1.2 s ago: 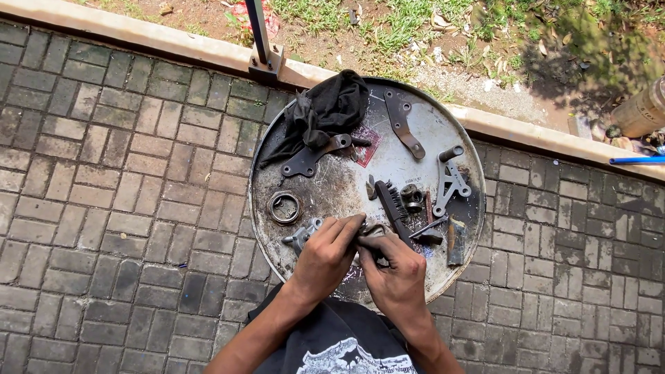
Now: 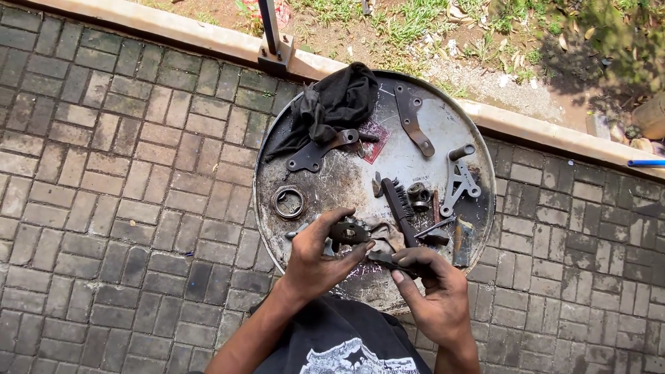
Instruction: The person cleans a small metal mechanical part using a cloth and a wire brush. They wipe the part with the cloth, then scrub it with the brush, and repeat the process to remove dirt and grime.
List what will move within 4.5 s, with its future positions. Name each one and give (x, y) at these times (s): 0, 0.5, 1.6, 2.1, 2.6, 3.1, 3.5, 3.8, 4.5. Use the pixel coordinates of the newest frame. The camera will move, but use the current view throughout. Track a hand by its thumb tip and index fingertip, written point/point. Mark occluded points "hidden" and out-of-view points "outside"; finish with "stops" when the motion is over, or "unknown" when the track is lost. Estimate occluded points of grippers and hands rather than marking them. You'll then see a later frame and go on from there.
small metal sprocket: (349, 232) (321, 233) (319, 235) (323, 234) (321, 230) (319, 235) (339, 230) (345, 227) (363, 236)
dark sandpaper scrap: (395, 264) (381, 277) (381, 284) stops
thin metal rod tool: (434, 226) (434, 226) (434, 226) (434, 226) (434, 226) (434, 226) (433, 227) (430, 232) (436, 249)
left hand: (367, 245)/(351, 211) (341, 243)/(319, 213) (337, 245)/(322, 221) (338, 245)/(323, 223) (339, 240)/(321, 214) (333, 244)/(320, 219) (340, 238)/(331, 212) (344, 237)/(338, 209) (370, 258)/(364, 214)
right hand: (396, 276)/(399, 263) (381, 285)/(379, 282) (511, 335)/(531, 303) unknown

